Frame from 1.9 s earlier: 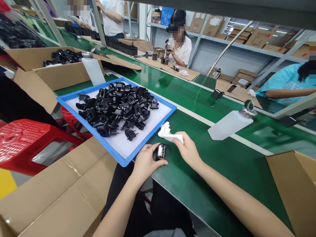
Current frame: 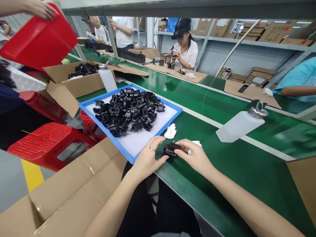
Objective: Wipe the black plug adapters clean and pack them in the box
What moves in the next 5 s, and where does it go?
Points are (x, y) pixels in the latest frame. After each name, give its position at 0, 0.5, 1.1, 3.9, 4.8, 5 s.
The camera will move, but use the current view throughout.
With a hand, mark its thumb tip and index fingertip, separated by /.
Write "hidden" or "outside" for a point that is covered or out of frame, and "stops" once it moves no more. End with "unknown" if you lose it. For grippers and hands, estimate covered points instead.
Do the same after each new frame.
folded white wiping cloth: (196, 145) (196, 145) (196, 145) (196, 145) (209, 144) (263, 135)
left hand: (166, 155)/(167, 140) (169, 155)/(169, 144) (169, 157)/(169, 149) (176, 169)/(178, 161) (178, 167)/(181, 162) (176, 166)/(180, 162)
right hand: (175, 149)/(174, 148) (172, 153)/(171, 149) (172, 156)/(173, 152) outside (210, 140)/(205, 135) (266, 125)/(257, 124)

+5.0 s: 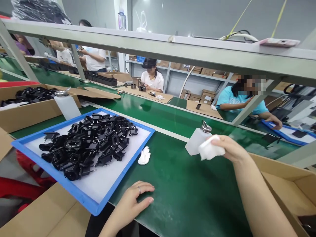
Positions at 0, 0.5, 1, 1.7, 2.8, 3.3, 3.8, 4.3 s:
folded white wiping cloth: (210, 149) (215, 125) (210, 127) (209, 128) (210, 128) (209, 128) (207, 130) (216, 130)
right hand: (210, 141)/(206, 140) (218, 124)/(215, 122) (211, 127)/(208, 123) (211, 129)/(207, 125) (211, 130)/(207, 126) (211, 130)/(206, 126) (211, 132)/(205, 128) (218, 127)/(217, 125)

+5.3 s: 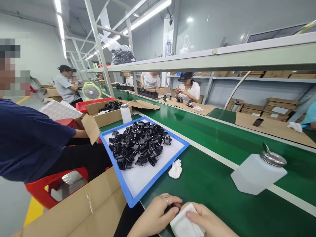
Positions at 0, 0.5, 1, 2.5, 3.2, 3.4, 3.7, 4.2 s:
folded white wiping cloth: (186, 223) (186, 217) (186, 212) (159, 204) (156, 193) (161, 196) stops
left hand: (177, 207)/(185, 203) (181, 223)/(176, 221) (180, 215)/(176, 219) (144, 182)/(161, 170) (134, 189)/(152, 172) (138, 187)/(157, 173) (142, 185)/(160, 176) (149, 182)/(161, 175)

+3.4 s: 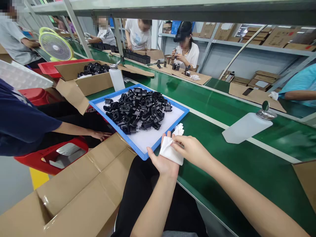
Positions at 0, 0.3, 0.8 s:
left hand: (149, 145)/(164, 134) (152, 144)/(168, 135) (159, 141)/(170, 134)
right hand: (173, 143)/(175, 149) (173, 140)/(173, 142) (171, 140)/(170, 137)

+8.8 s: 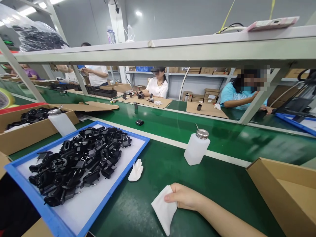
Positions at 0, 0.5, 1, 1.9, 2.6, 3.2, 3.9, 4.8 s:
folded white wiping cloth: (164, 208) (165, 209) (165, 207) (206, 129) (205, 133) (152, 177) (167, 193) (168, 184)
black adapter body: (140, 122) (140, 122) (156, 124) (169, 126) (136, 199) (133, 211) (133, 210) (132, 214)
right hand: (166, 202)/(159, 202) (166, 202)/(160, 203) (165, 206)/(161, 208) (209, 134)/(201, 128) (207, 136)/(201, 129) (155, 175)/(151, 171) (167, 186)/(163, 185) (168, 181)/(166, 178)

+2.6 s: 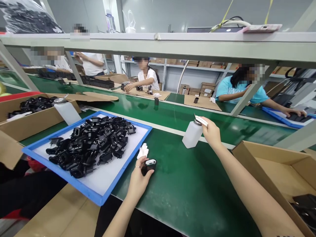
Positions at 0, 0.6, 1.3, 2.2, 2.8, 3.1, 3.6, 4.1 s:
folded white wiping cloth: (201, 120) (158, 154) (170, 167) (170, 160) (166, 170) (169, 176) (165, 166) (169, 181)
black adapter body: (150, 165) (148, 173) (148, 172) (148, 174) (148, 175) (148, 177) (150, 182) (149, 178)
left hand: (152, 170)/(146, 158) (153, 178)/(148, 161) (154, 177)/(148, 160) (154, 178)/(148, 159) (156, 178)/(146, 162) (158, 181)/(149, 166) (160, 190)/(156, 169) (161, 180)/(153, 172)
right hand: (203, 123)/(198, 117) (161, 152)/(157, 151) (170, 162)/(166, 161) (171, 157)/(169, 157) (166, 170)/(162, 169) (168, 175)/(165, 174) (166, 164)/(163, 162) (168, 181)/(164, 181)

